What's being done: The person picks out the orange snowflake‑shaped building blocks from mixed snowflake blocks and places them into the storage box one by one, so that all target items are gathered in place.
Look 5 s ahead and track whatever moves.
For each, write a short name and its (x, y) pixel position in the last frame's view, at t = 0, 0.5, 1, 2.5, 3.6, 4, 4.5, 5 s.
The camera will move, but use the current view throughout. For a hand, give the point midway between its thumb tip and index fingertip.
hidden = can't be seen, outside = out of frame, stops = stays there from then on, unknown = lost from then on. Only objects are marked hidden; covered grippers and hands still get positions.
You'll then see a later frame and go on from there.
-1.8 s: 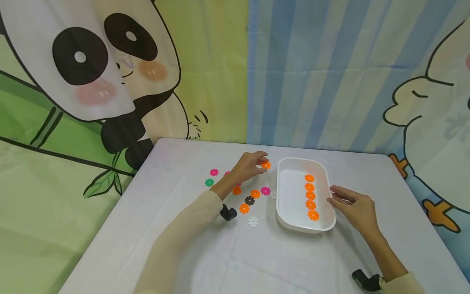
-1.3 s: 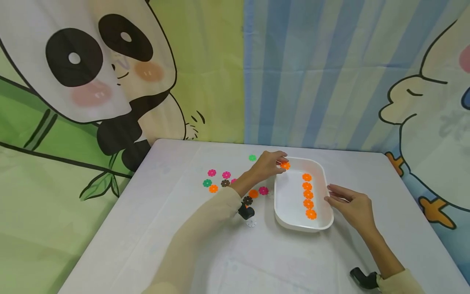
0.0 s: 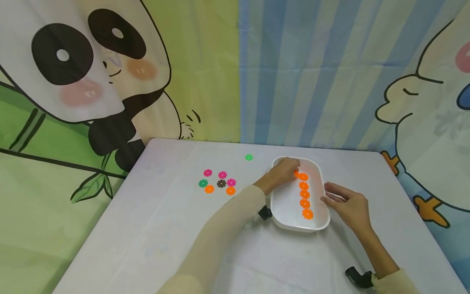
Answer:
orange snowflake block: (250, 194) (250, 194) (250, 194) (250, 194) (250, 193) (250, 187) (262, 178) (283, 178)
left hand: (296, 172) (294, 173) (295, 173) (251, 192) (252, 192) (253, 187) (263, 177) (283, 177)

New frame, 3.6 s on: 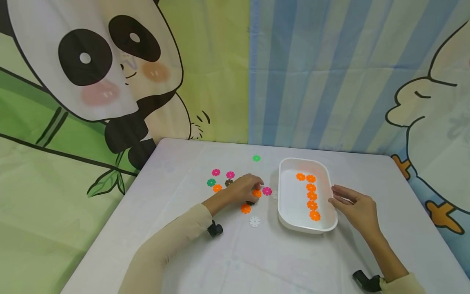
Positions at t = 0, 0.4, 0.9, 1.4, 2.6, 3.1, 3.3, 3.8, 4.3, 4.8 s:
orange snowflake block: (257, 193) (258, 187) (270, 178) (291, 178) (302, 186) stops
left hand: (259, 192) (260, 187) (270, 177) (291, 177) (303, 185) (302, 186) (302, 186) (299, 168) (243, 167) (220, 187)

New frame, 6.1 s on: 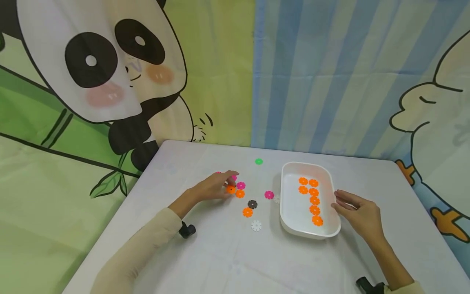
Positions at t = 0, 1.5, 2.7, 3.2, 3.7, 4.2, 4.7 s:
orange snowflake block: (231, 189) (304, 191) (305, 199) stops
left hand: (233, 185) (308, 190) (310, 198) (308, 191) (259, 188) (240, 197) (239, 197)

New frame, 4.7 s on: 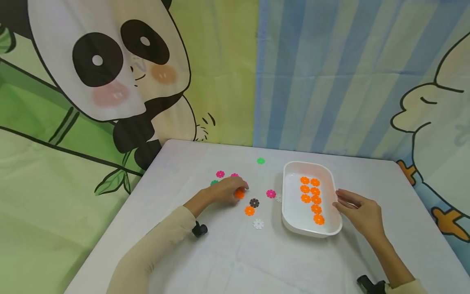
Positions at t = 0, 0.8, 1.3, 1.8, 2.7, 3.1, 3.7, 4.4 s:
orange snowflake block: (239, 194) (239, 192) (276, 187) (303, 196) (306, 206) stops
left hand: (242, 195) (240, 194) (275, 189) (305, 198) (308, 208) (308, 208) (274, 183) (247, 214)

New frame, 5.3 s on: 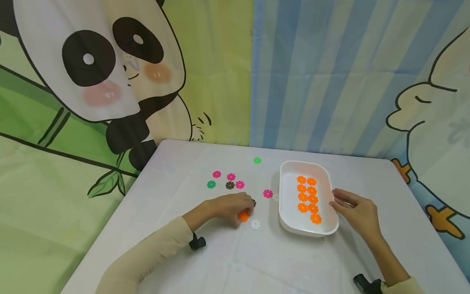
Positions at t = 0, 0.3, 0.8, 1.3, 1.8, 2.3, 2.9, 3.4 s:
orange snowflake block: (243, 216) (240, 213) (245, 207) (276, 199) (300, 206) (303, 215) (304, 217) (305, 218)
left hand: (243, 220) (240, 217) (246, 211) (276, 203) (300, 210) (304, 219) stops

